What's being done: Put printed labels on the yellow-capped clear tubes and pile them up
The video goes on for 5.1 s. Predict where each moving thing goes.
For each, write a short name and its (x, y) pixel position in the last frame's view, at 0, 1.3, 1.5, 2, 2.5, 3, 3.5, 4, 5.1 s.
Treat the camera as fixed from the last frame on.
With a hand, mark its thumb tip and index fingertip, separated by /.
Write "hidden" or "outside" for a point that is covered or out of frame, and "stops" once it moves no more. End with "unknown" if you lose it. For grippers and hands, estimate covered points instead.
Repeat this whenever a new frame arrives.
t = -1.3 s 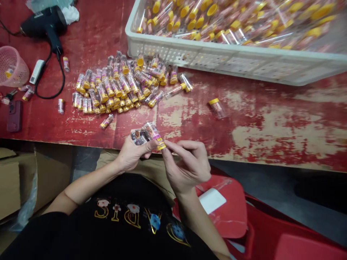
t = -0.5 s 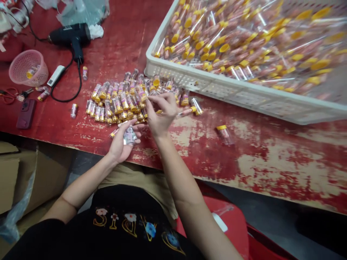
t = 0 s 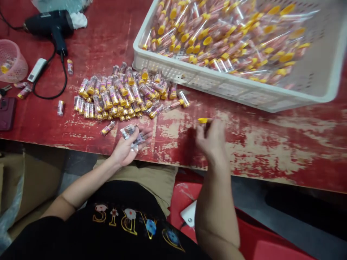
stack of printed label sleeves: (133, 136) (135, 141) (135, 142) (134, 139) (139, 147) (136, 141) (114, 134) (127, 135) (131, 139)
yellow-capped clear tube: (204, 127) (190, 150) (182, 149) (162, 156) (162, 150) (157, 143) (132, 91) hidden hidden
yellow-capped clear tube: (173, 105) (173, 105) (173, 105) (173, 105) (173, 105) (173, 105) (173, 105) (173, 105) (165, 143)
left hand: (137, 129)/(140, 129) (147, 135)/(138, 140) (149, 135)/(140, 140) (155, 140)/(146, 136) (162, 152)/(156, 148) (159, 145)/(152, 143) (119, 127)/(121, 123) (139, 130)/(137, 130) (141, 128)/(135, 134)
right hand: (193, 125)/(194, 125) (198, 154)/(185, 137) (184, 153)/(187, 138) (167, 165)/(170, 159) (166, 157)/(171, 152) (161, 151)/(166, 146) (137, 92)/(133, 85) (180, 102)/(179, 97) (160, 147)/(164, 133)

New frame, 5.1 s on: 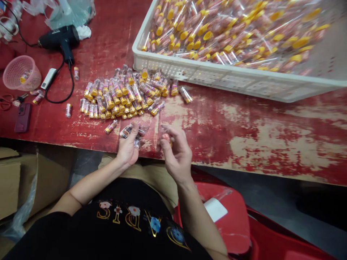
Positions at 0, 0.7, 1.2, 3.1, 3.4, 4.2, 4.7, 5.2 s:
stack of printed label sleeves: (132, 134) (136, 134) (140, 141) (153, 129) (177, 113) (155, 109) (152, 124) (152, 122)
left hand: (140, 123)/(136, 130) (155, 135)/(147, 129) (161, 143)/(157, 137) (160, 120)/(162, 121) (188, 105)/(186, 107) (167, 103)/(160, 105) (159, 117)/(155, 118) (161, 116)/(156, 116)
right hand: (160, 140)/(163, 127) (165, 154)/(168, 141) (168, 149)/(172, 137) unknown

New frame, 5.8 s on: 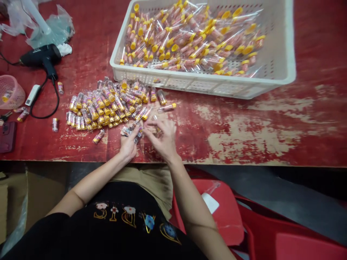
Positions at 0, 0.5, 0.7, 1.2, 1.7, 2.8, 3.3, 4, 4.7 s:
stack of printed label sleeves: (132, 131) (128, 135) (126, 134) (128, 137) (130, 140) (132, 147) (128, 147) (99, 142) (103, 145)
yellow-capped clear tube: (160, 146) (160, 146) (150, 146) (154, 148) (156, 150) (149, 147) (144, 146) (96, 105) hidden
yellow-capped clear tube: (154, 129) (175, 116) (175, 116) (175, 116) (175, 116) (175, 116) (175, 116) (175, 116) (168, 116)
left hand: (141, 125)/(136, 124) (139, 130)/(133, 131) (137, 128)/(131, 131) (140, 133)/(136, 133) (145, 139)/(141, 137) (151, 151)/(142, 142) (147, 151)/(142, 146) (101, 133)/(104, 130) (108, 137)/(107, 137)
right hand: (146, 127)/(148, 125) (164, 134)/(162, 137) (146, 146)/(154, 144) (152, 152)/(152, 142) (155, 156)/(158, 147) (155, 158)/(158, 148) (152, 154)/(152, 146) (100, 101)/(97, 101) (168, 116)/(174, 111)

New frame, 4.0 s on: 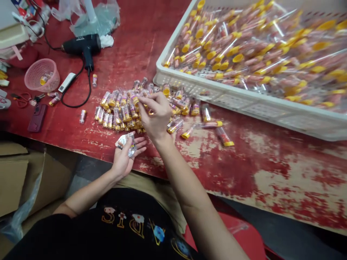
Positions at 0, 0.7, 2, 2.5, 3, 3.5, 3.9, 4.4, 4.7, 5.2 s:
stack of printed label sleeves: (126, 144) (131, 149) (158, 147) (162, 153) (163, 151) (168, 153) (165, 154) (165, 159) (159, 156) (140, 144)
yellow-capped clear tube: (224, 136) (217, 136) (200, 161) (205, 165) (194, 169) (194, 169) (194, 165) (191, 165) (186, 162) (157, 131)
left hand: (132, 136)/(134, 132) (140, 143)/(137, 142) (171, 140)/(167, 141) (176, 146)/(171, 145) (174, 141)/(169, 144) (192, 161)/(179, 149) (190, 167)/(179, 146) (189, 175)/(179, 148) (181, 165)/(176, 141) (147, 137)/(148, 128)
right hand: (142, 102)/(137, 100) (211, 134)/(220, 129) (195, 156)/(190, 147) (187, 153)/(183, 156) (180, 167)/(191, 160) (178, 171)/(189, 157) (184, 180)/(199, 158) (191, 176)/(201, 169) (186, 172)/(196, 166) (164, 140)/(164, 133)

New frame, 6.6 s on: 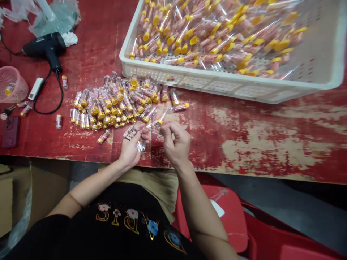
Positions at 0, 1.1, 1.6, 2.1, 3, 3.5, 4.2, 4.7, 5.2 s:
stack of printed label sleeves: (134, 137) (138, 136) (137, 142) (138, 150) (97, 144) (127, 140) (124, 139) (125, 142) (128, 138)
yellow-capped clear tube: (179, 108) (174, 147) (168, 154) (161, 151) hidden hidden hidden hidden hidden
yellow-capped clear tube: (162, 118) (162, 118) (162, 118) (162, 118) (158, 114) (159, 136) (161, 150) (159, 148) (155, 151)
left hand: (146, 129)/(144, 128) (158, 133)/(148, 138) (158, 140)/(150, 141) (159, 153)/(154, 143) (104, 135)/(106, 131) (135, 132)/(134, 133) (136, 134)/(128, 138) (142, 139)/(137, 140) (149, 144)/(142, 144)
right hand: (161, 128)/(161, 138) (175, 155)/(179, 145) (170, 164)/(176, 154) (167, 160)/(172, 154) (144, 111)/(144, 106) (150, 137)/(152, 135) (153, 155)/(164, 141) (160, 160)/(161, 145) (150, 165)/(157, 151)

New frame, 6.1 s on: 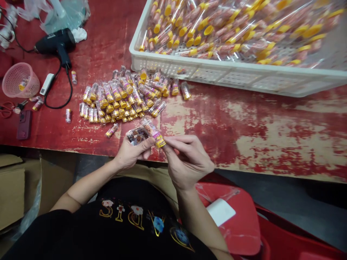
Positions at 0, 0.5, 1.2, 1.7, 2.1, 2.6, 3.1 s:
stack of printed label sleeves: (137, 135) (113, 131) (130, 131) (131, 129) (128, 132) (141, 132) (149, 134)
yellow-capped clear tube: (154, 134) (120, 88) hidden hidden hidden hidden hidden
handful of yellow-capped clear tubes: hidden hidden hidden (217, 34) (262, 2) (176, 102) (182, 111)
left hand: (157, 138)/(151, 141) (119, 125)/(119, 120) (142, 124)/(137, 127) (144, 122)/(136, 127) (140, 126)/(133, 129) (153, 127)/(146, 128) (163, 128)/(157, 130)
right hand: (163, 143)/(166, 138) (125, 96)/(121, 93) (224, 60)/(232, 49) (204, 58)/(210, 34) (231, 32)/(244, 10) (173, 120)/(167, 103) (193, 123)/(199, 111)

